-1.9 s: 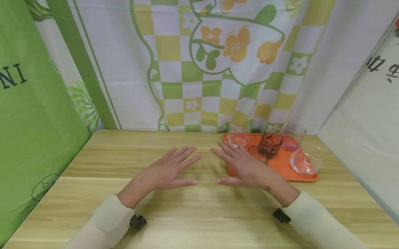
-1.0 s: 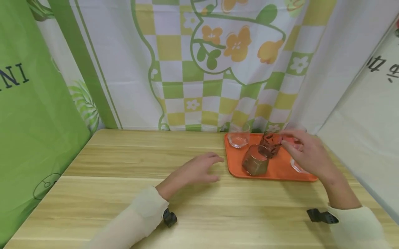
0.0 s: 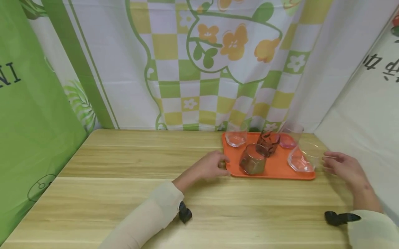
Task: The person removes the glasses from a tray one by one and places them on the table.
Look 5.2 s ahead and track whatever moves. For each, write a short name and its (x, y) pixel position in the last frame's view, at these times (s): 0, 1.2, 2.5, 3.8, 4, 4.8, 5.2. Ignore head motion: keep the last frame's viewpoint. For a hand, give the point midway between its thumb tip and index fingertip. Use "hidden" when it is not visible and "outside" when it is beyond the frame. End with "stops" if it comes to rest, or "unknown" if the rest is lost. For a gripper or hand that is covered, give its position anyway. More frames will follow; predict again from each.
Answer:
orange plastic tray: (268, 156) (268, 156) (246, 156) (235, 154) stops
smoky grey faceted glass: (253, 160) (254, 159) (230, 159) (217, 158) stops
clear faceted glass: (237, 134) (237, 135) (217, 134) (206, 134) stops
clear gold-rimmed glass: (304, 158) (304, 158) (282, 157) (269, 155) stops
dark twisted-pattern glass: (268, 144) (268, 144) (247, 144) (236, 142) stops
pink-bottomed glass: (290, 136) (290, 136) (269, 135) (258, 133) stops
left hand: (232, 167) (231, 170) (208, 170) (197, 170) (198, 169) (222, 153) (222, 153)
right hand: (326, 155) (312, 163) (289, 162) (276, 156) (275, 153) (272, 151) (272, 151)

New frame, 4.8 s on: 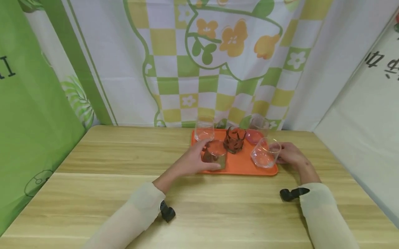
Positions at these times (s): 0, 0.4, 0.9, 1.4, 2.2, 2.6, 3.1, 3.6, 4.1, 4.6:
smoky grey faceted glass: (215, 155) (215, 155) (213, 155) (193, 146) (147, 133) (132, 130) (123, 130) stops
left hand: (220, 151) (221, 150) (218, 151) (198, 143) (152, 130) (136, 126) (125, 126) (123, 126) (124, 126) (128, 118)

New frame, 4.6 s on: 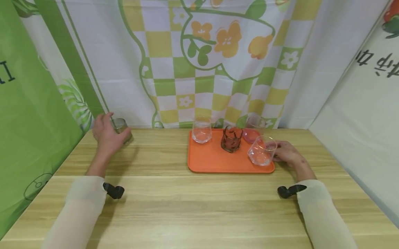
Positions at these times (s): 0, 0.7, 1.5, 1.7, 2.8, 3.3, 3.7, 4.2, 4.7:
clear faceted glass: (202, 131) (202, 131) (202, 131) (203, 130) (203, 130) (204, 130) (201, 131) (185, 131) (164, 128)
left hand: (126, 120) (179, 130) (199, 128) (202, 127) (206, 127) (207, 126) (203, 125) (190, 126) (169, 125)

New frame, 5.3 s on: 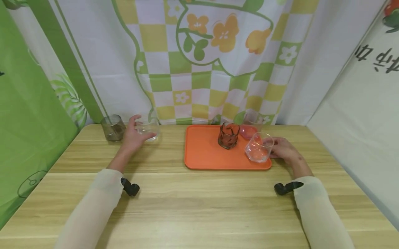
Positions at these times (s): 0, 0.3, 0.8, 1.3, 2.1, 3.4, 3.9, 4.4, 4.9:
left hand: (152, 124) (148, 124) (144, 125) (145, 126) (145, 127) (165, 124) (202, 141) (235, 151) (252, 146)

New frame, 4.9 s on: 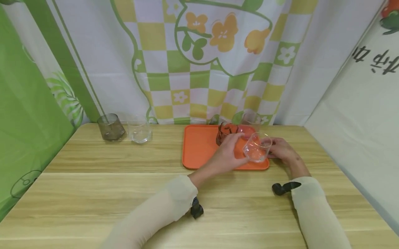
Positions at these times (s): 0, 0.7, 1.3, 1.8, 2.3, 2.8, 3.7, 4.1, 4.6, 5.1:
clear gold-rimmed glass: (257, 147) (259, 147) (259, 147) (260, 148) (257, 148) (248, 147) (198, 136) (181, 129) (171, 130) (171, 130)
left hand: (251, 146) (262, 145) (263, 145) (263, 145) (262, 146) (254, 147) (203, 134) (185, 129) (175, 127) (175, 126)

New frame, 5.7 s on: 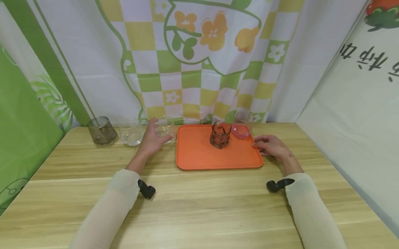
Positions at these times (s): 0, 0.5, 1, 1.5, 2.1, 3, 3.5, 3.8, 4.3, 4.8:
left hand: (169, 126) (168, 126) (171, 123) (191, 128) (217, 136) (225, 132) stops

